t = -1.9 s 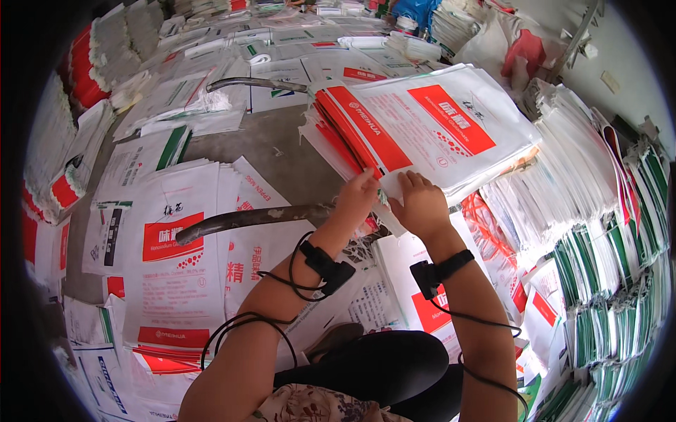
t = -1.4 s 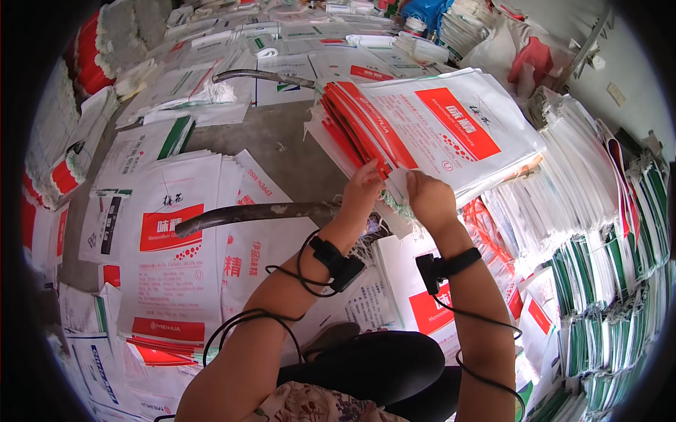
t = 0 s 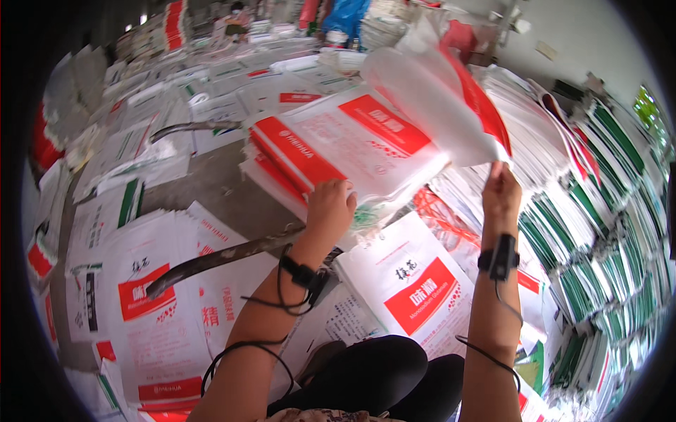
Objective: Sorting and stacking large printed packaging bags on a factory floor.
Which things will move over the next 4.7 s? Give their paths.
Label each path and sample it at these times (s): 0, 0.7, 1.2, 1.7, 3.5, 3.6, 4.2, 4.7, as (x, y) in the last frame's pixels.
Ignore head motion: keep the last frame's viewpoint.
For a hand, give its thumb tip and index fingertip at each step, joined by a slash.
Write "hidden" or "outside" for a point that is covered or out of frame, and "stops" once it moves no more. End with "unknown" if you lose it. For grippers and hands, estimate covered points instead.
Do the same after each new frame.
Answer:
white and red printed bags: (438, 97) (500, 275) (452, 318) (459, 311) (379, 308) stops
left hand: (359, 201)/(356, 192) (437, 295)/(442, 292) (345, 307)/(349, 309) (361, 300)/(362, 299) (361, 284)/(363, 281) (360, 277)/(363, 275) (302, 198)/(302, 182) (310, 196)/(301, 175)
right hand: (502, 165)/(497, 163) (514, 369)/(515, 365) (471, 395)/(472, 393) (463, 394)/(466, 391) (466, 380)/(468, 386) (470, 374)/(473, 380) (330, 218)/(333, 195) (343, 180)/(338, 169)

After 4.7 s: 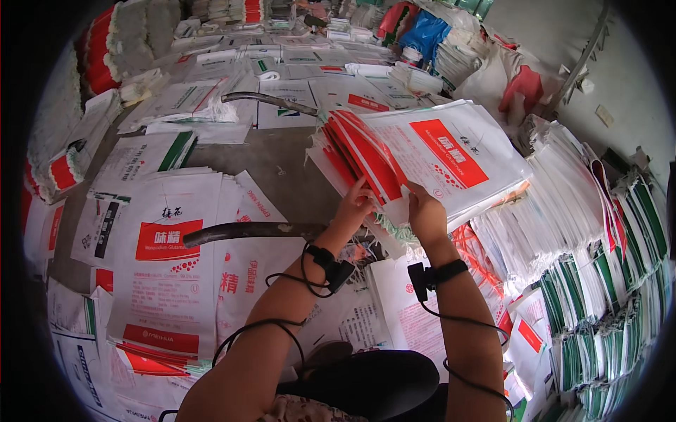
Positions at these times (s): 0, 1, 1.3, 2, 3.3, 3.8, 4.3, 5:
white and red printed bag: (428, 160) (432, 160) (435, 158) (434, 158) (452, 148) (446, 152) (429, 159) (428, 160)
left hand: (374, 199)/(370, 178) (377, 203)/(379, 181) (377, 204)/(379, 181) (378, 203)/(380, 182) (377, 206)/(380, 182) (379, 204)/(380, 183) (377, 204)/(378, 181) (380, 208)/(382, 187)
right hand: (411, 194)/(409, 183) (409, 201)/(410, 191) (417, 195)/(415, 188) (419, 194)/(417, 187) (460, 176)/(457, 179) (449, 179)/(447, 178) (421, 203)/(409, 189) (414, 205)/(410, 193)

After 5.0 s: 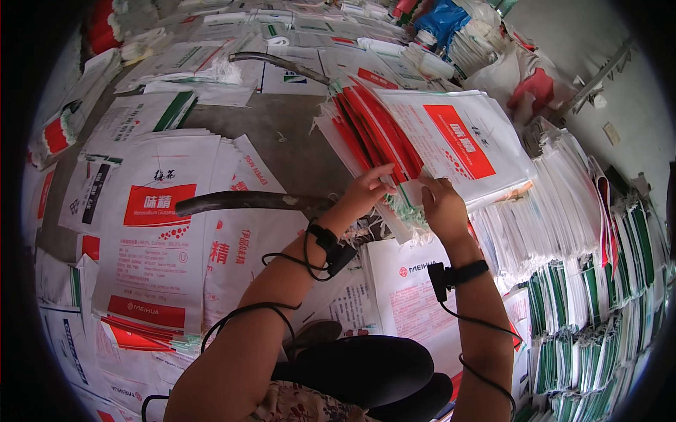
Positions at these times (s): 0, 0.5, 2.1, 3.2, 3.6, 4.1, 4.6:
white and red printed bag: (441, 146) (442, 147) (228, 113) (149, 237) (161, 228) stops
white and red printed bags: hidden hidden (452, 163) (452, 163) (452, 163) (457, 150) (457, 147)
left hand: (389, 188)/(393, 167) (392, 181)/(401, 159) (81, 174)/(82, 175) (147, 331)/(141, 329) (194, 295)/(191, 284) (386, 189)/(390, 180) (383, 177)/(380, 160)
right hand: (426, 190)/(423, 178) (433, 191)/(430, 171) (418, 203)/(431, 186) (415, 210)/(430, 190) (399, 205)/(411, 181) (432, 181)/(430, 175) (440, 185)/(436, 160)

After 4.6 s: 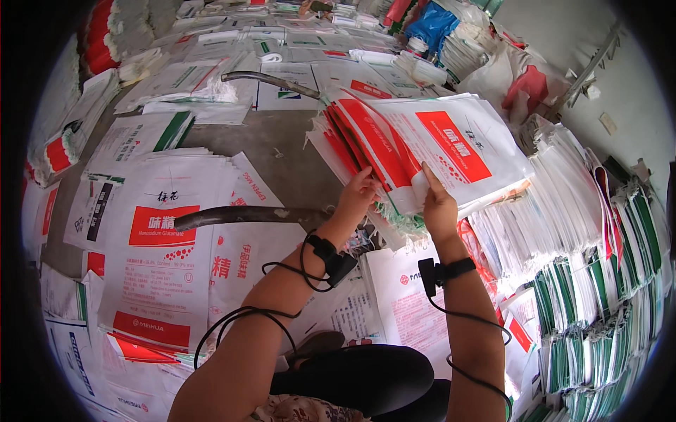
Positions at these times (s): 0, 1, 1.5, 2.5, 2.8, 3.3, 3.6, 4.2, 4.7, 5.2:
white and red printed bags: (436, 150) (436, 151) (434, 150) (430, 146) (492, 114) (533, 266) (492, 309) (432, 330) (428, 331) (424, 329)
left hand: (374, 186)/(371, 170) (391, 192)/(391, 155) (389, 191)/(390, 162) (371, 183)/(364, 162) (470, 256)/(473, 243) (500, 287)/(511, 295) (436, 273)/(432, 269) (372, 304)/(370, 306) (371, 308)/(368, 311) (376, 316)/(371, 321)
right hand: (431, 189)/(424, 165) (419, 190)/(422, 176) (420, 187)/(417, 179) (414, 188)/(413, 176) (557, 165)/(556, 155) (540, 381)/(551, 374) (466, 413)/(474, 408) (421, 418)/(426, 413) outside/(422, 416) outside/(425, 419)

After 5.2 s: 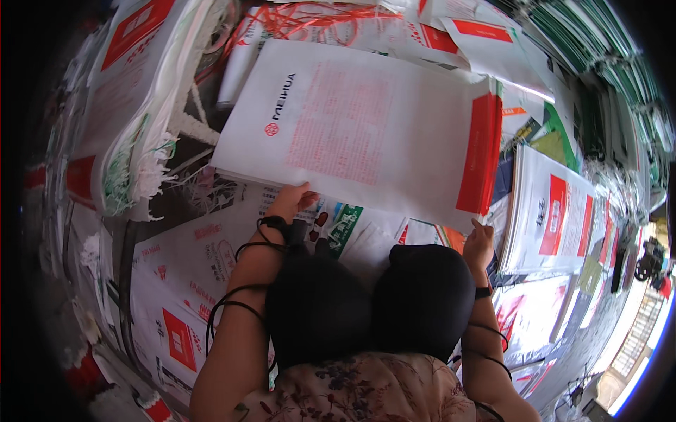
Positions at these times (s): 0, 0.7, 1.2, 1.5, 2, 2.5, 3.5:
white and red printed bags: (364, 132) (311, 148) stops
white and red printed bag: (121, 63) (121, 63) (121, 63) (124, 59) (131, 52) stops
left hand: (307, 182)/(312, 188) (157, 195)/(163, 179) (110, 198)/(108, 178) (108, 186)/(103, 171) (108, 164)/(92, 152) (98, 152)/(76, 152) (77, 166)/(72, 164)
right hand: (475, 230)/(474, 221) (405, 86)/(390, 67) (116, 181)/(104, 171) (90, 162)/(69, 176) (93, 147)/(85, 140) (89, 134)/(90, 127) (98, 174)/(91, 156)

